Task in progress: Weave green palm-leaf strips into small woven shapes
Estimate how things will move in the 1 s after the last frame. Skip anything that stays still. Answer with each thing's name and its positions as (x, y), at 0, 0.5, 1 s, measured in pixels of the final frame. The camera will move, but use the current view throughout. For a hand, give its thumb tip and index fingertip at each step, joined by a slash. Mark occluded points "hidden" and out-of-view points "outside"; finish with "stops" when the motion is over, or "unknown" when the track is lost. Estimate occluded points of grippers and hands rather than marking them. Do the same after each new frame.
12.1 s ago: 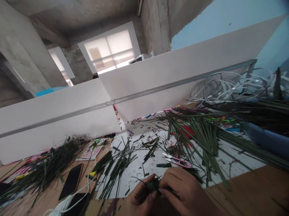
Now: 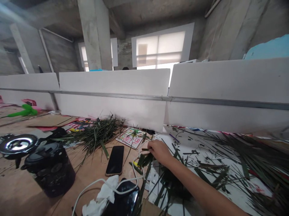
short green palm-leaf strip: (145, 150) (175, 157) outside
right hand: (151, 150)/(149, 151) (176, 155)/(172, 153) outside

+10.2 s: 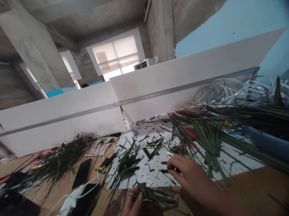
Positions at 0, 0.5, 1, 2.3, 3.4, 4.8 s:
woven green palm-leaf shape: (145, 184) (140, 177) (132, 175) (128, 173) stops
short dark green palm-leaf strip: (147, 154) (144, 151) (138, 154) hidden hidden hidden
right hand: (174, 170)/(170, 174) (149, 153)/(148, 155) (143, 156)/(147, 158) (139, 176)/(132, 173) (138, 179)/(133, 174) (140, 176)/(132, 175)

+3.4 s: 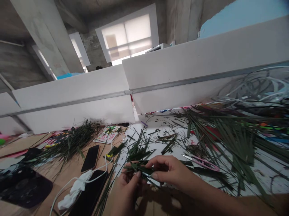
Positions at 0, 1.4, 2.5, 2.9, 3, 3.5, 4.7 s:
woven green palm-leaf shape: (139, 169) (142, 170) (140, 176) (142, 173) (142, 173) (142, 172) (140, 171)
left hand: (142, 170)/(137, 165) (144, 175)/(140, 167) (149, 179)/(144, 170) (147, 178)/(143, 168) (146, 177)/(142, 167) (145, 175)/(142, 167) (143, 174)/(141, 167)
right hand: (152, 177)/(146, 170) (155, 174)/(145, 171) (154, 178)/(144, 177) (156, 178)/(150, 174) (157, 178)/(149, 173) (154, 174)/(151, 177) (155, 172)/(151, 173)

